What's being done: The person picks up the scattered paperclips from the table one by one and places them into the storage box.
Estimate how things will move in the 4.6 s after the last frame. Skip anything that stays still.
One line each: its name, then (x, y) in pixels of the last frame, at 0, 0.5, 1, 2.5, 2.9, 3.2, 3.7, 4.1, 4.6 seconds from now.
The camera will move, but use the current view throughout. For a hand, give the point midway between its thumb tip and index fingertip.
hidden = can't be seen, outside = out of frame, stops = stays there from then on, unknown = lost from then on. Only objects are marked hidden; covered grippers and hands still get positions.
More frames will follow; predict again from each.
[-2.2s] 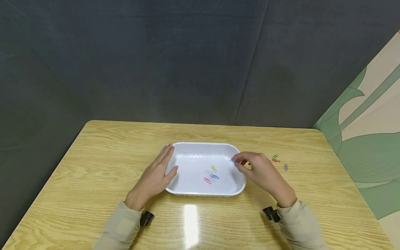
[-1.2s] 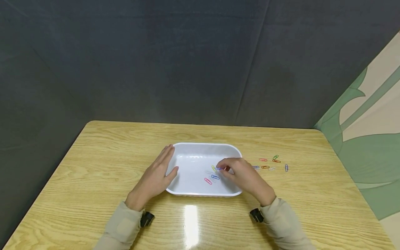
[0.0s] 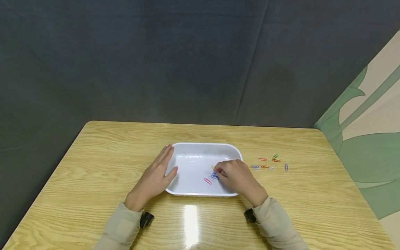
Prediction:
right hand: (220, 173) (223, 171) (235, 165) (258, 169) (260, 170) (261, 171) (262, 172) stops

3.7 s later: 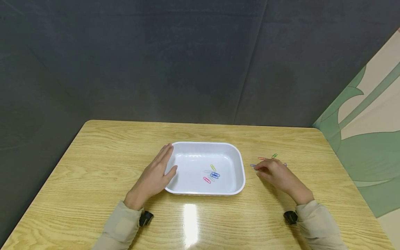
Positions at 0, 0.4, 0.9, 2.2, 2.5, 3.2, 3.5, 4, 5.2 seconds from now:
white paperclip: (256, 170) (258, 171) (258, 173) (256, 175) (256, 174) (254, 173) (254, 169) (253, 163) (230, 161)
right hand: (261, 172) (263, 173) (263, 173) (262, 176) (261, 175) (261, 175) (260, 171) (259, 165) (236, 163)

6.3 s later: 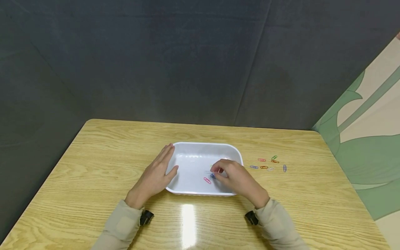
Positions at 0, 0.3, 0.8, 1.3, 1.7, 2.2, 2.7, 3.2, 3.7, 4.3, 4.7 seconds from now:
white paperclip: (212, 172) (211, 175) (212, 180) (214, 183) stops
right hand: (218, 174) (216, 176) (217, 180) (215, 178) (217, 175) (226, 168) (237, 164) (247, 163) (253, 165) (257, 167) (259, 168)

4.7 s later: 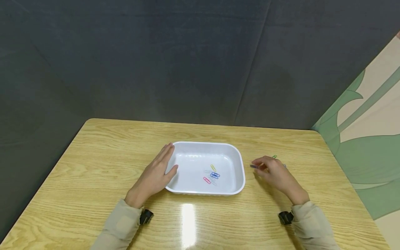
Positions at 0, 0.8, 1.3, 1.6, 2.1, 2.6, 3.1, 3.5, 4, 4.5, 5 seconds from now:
blue paperclip: (253, 167) (253, 170) (254, 172) (254, 173) (254, 175) (254, 175) (254, 175) (254, 171) (248, 167) (236, 165) (223, 166)
right hand: (259, 168) (258, 172) (259, 173) (260, 175) (260, 178) (261, 177) (261, 177) (260, 172) (255, 169) (243, 168) (229, 169)

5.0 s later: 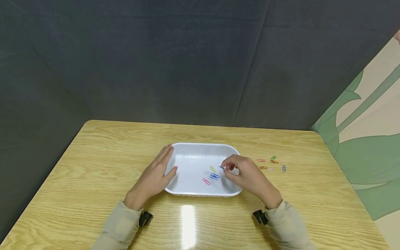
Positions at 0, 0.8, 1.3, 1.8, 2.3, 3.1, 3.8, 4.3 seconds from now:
blue paperclip: (223, 167) (208, 171) (204, 174) (206, 177) stops
right hand: (229, 170) (214, 173) (211, 175) (211, 176) (216, 171) (234, 165) (253, 164) (264, 166)

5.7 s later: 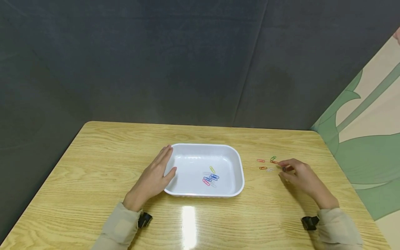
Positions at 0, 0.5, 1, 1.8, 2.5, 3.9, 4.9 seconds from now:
blue paperclip: (284, 169) (284, 169) (283, 170) (282, 170) (280, 173) (266, 168) (245, 164)
right hand: (284, 170) (287, 170) (285, 171) (288, 173) (286, 176) (272, 170) (251, 166)

